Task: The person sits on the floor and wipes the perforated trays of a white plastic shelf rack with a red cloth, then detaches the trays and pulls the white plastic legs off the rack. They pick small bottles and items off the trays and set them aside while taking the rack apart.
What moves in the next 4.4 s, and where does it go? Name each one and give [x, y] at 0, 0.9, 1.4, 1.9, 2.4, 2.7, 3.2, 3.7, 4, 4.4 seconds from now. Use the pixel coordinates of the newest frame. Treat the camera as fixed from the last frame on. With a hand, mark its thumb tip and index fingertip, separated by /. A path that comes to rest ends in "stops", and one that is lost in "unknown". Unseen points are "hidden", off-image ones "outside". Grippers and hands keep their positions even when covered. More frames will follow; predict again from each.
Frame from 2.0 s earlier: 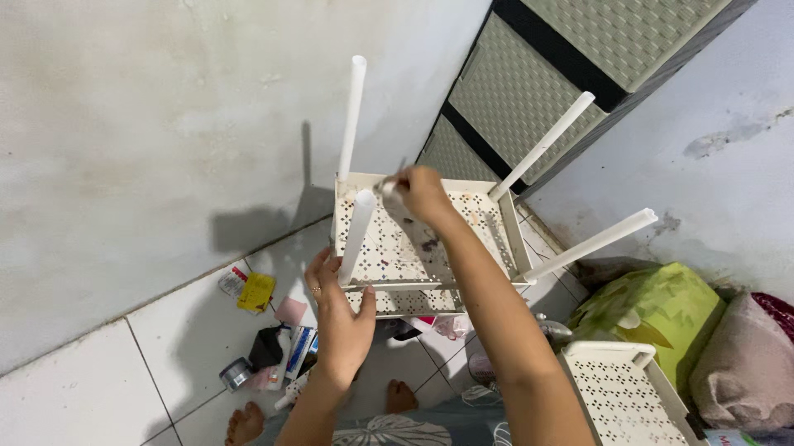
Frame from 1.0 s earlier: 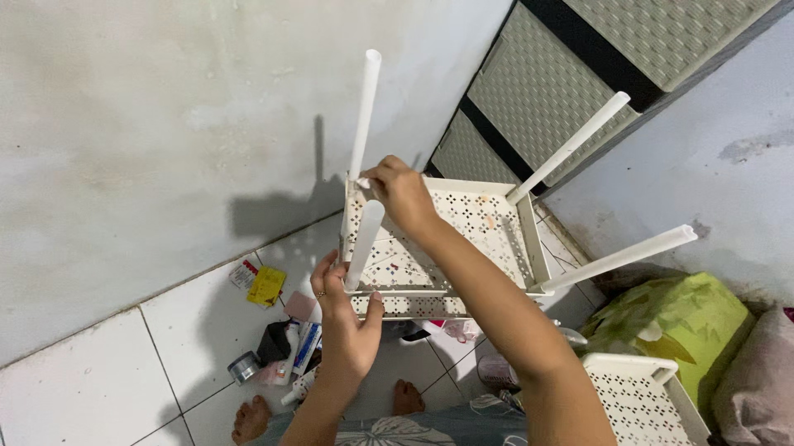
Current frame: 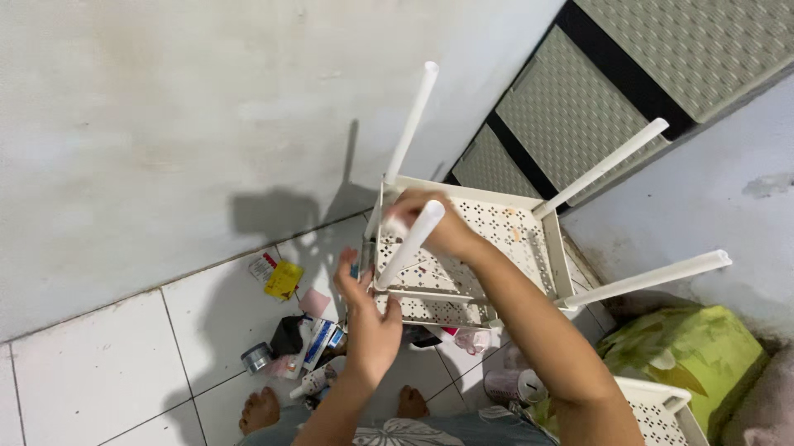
crumpled white tissue: [395, 224] [385, 259] [396, 195] [392, 211] [416, 227] [429, 237] [452, 242] [459, 261] hidden hidden
left hand: [393, 298]/[347, 250] [391, 302]/[346, 250] [397, 294]/[362, 259] [381, 287]/[372, 273] [383, 287]/[372, 274] [380, 289]/[361, 264] [420, 306]/[430, 298] [405, 292]/[413, 290] [418, 296]/[428, 289] [426, 300]/[438, 292]
right hand: [398, 220]/[389, 220] [391, 260]/[387, 252] [400, 202]/[394, 191] [396, 226]/[385, 218] [386, 266]/[384, 261] [441, 240]/[433, 236] [466, 247]/[462, 239] [464, 261]/[460, 258] [545, 254]/[545, 254] [528, 307]/[528, 297]

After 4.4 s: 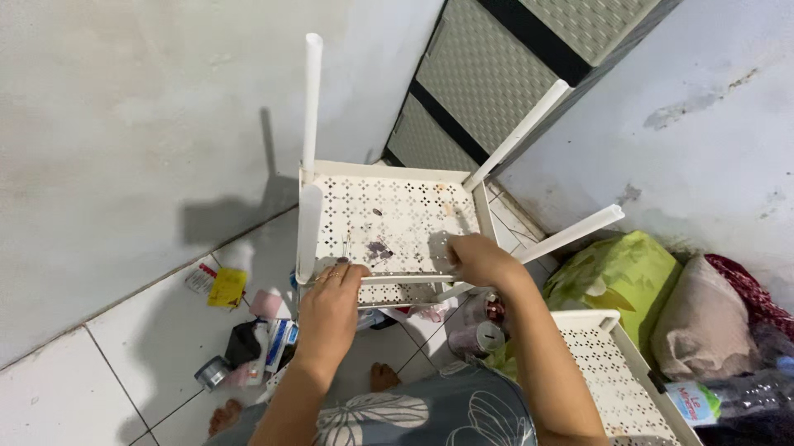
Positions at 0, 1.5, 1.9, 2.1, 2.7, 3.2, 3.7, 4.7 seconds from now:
crumpled white tissue: hidden [417, 227] hidden hidden hidden hidden [435, 261] [452, 193]
left hand: [352, 286]/[362, 275] [362, 288]/[366, 281] [363, 286]/[366, 279] [362, 285]/[368, 282] [367, 290]/[373, 284] [369, 295]/[369, 288] stops
right hand: [462, 271]/[461, 262] [426, 237]/[419, 226] [437, 203]/[439, 195] [444, 200]/[451, 189] [473, 266]/[475, 262] [474, 245]/[470, 244] [441, 268]/[437, 267] [454, 194]/[458, 189]

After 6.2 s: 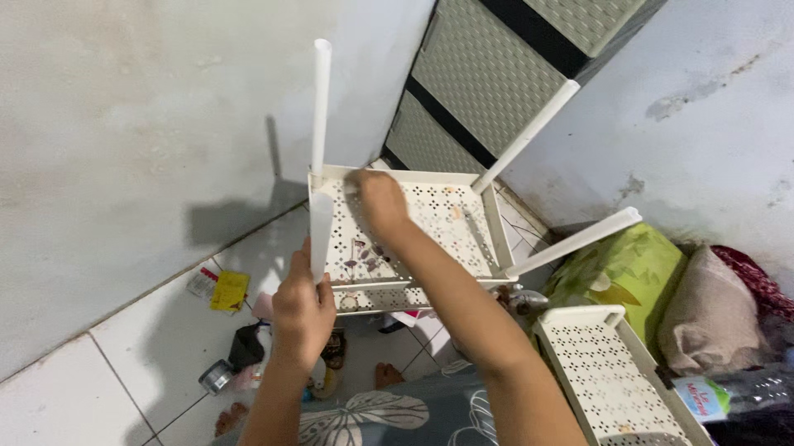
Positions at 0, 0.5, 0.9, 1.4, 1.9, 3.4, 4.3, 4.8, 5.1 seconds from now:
crumpled white tissue: [351, 186] [319, 180] [318, 172] hidden hidden hidden [391, 212] stops
right hand: [352, 192]/[349, 184] [327, 183]/[323, 179] [334, 178]/[324, 173] [328, 199]/[318, 197] [320, 196]/[314, 192] [456, 245]/[460, 247] [399, 212]/[395, 210] [344, 254]/[373, 252] [354, 249]/[376, 244]

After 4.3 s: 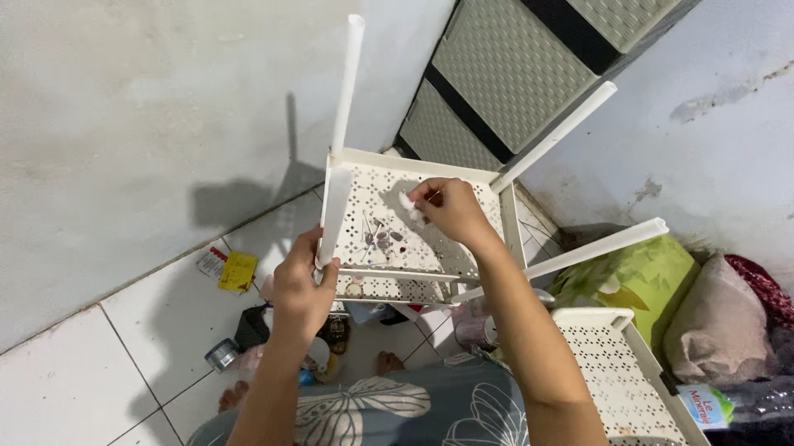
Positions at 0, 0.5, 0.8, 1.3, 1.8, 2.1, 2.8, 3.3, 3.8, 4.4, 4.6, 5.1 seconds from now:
mauve artificial nail: hidden hidden hidden [402, 223] [402, 223] [402, 223] [402, 223] [402, 223] [402, 223] [390, 250] [386, 260] [374, 286]
left hand: [335, 257]/[322, 231] [334, 257]/[321, 230] [335, 259]/[321, 230] [254, 264]/[217, 238] [232, 271]/[224, 259] [331, 281]/[326, 281] [371, 304]/[375, 302] [359, 259]/[355, 248] [392, 300]/[386, 275] [397, 290]/[370, 260] [391, 300]/[360, 263] [392, 295]/[360, 263]
right hand: [417, 204]/[413, 201] [360, 241]/[389, 242] [371, 238]/[392, 234] [387, 264]/[388, 265] [295, 336]/[304, 325] [415, 269]/[419, 263] [410, 280]/[408, 254] [408, 285]/[408, 257] [419, 306]/[420, 304] [407, 240]/[407, 235] [410, 236]/[414, 232] [395, 233]/[392, 223]

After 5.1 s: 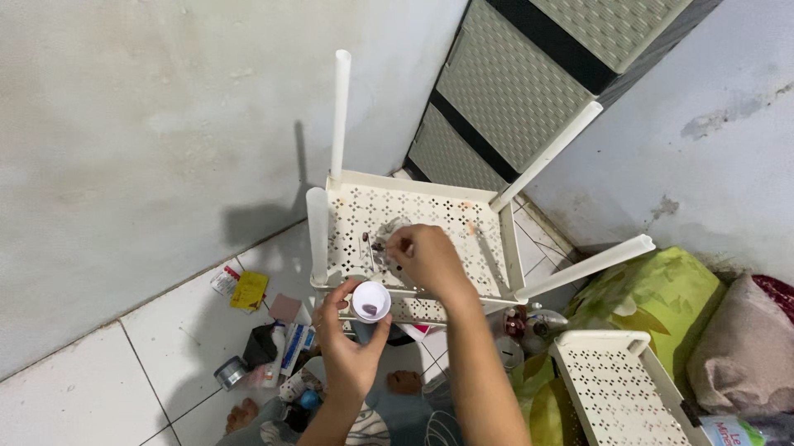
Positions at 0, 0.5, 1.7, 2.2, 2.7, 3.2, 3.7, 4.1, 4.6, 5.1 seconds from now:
small round white jar: [370, 301] [363, 295] [358, 295] [354, 294] [356, 295] [356, 295] [356, 296] [353, 294] [330, 319] [326, 320]
dark purple artificial nail: [377, 247] [377, 247] [361, 294] [357, 293] hidden hidden hidden hidden hidden hidden
purple artificial nail: [366, 237] [366, 237] [366, 237] [372, 264] [352, 291] [352, 290] [352, 289] hidden hidden hidden
left hand: [388, 318]/[354, 284] [381, 311]/[349, 282] [373, 314]/[340, 282] [372, 312]/[339, 281] [372, 314]/[339, 281] [372, 313]/[340, 281] [373, 312]/[340, 281] [372, 312]/[339, 282] [348, 330]/[307, 301] [349, 332]/[302, 299]
right hand: [391, 254]/[388, 244] [376, 263]/[376, 254] [373, 244]/[370, 240] [380, 274]/[374, 265] [374, 238]/[369, 226] [368, 252]/[371, 247] [402, 266]/[402, 261] [400, 257]/[406, 255] [397, 255]/[394, 249] [397, 255]/[405, 254]

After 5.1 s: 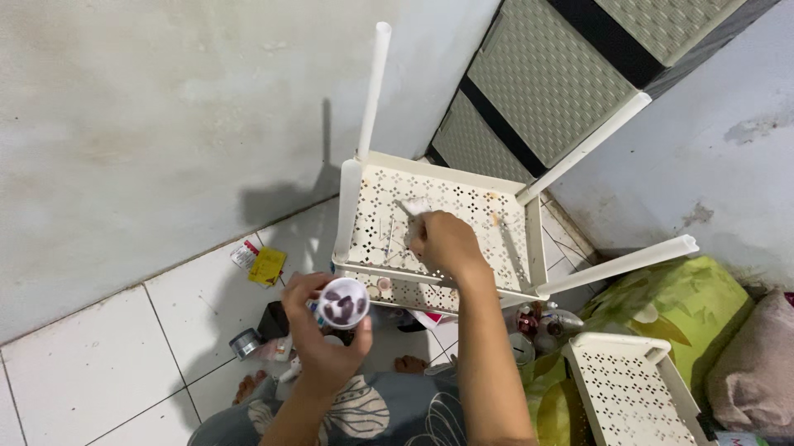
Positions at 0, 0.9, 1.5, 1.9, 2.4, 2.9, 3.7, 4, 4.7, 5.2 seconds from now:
small round white jar: [344, 302] [372, 288] [353, 281] [360, 279] [380, 282] [375, 284] [411, 309] [389, 296] [380, 288] [374, 286]
left hand: [366, 317]/[321, 280] [387, 306]/[359, 268] [368, 298]/[338, 265] [375, 296]/[344, 261] [390, 302]/[359, 259] [388, 303]/[356, 260] [416, 336]/[404, 294] [401, 317]/[381, 277] [393, 307]/[368, 268] [386, 304]/[372, 268]
right hand: [415, 242]/[423, 241] [407, 245]/[404, 239] [409, 253]/[418, 247] [406, 255]/[412, 249] [403, 277]/[402, 261] [390, 245]/[401, 244] [398, 251]/[386, 238] [399, 269]/[393, 260] [387, 272]/[383, 264] [403, 263]/[410, 248]

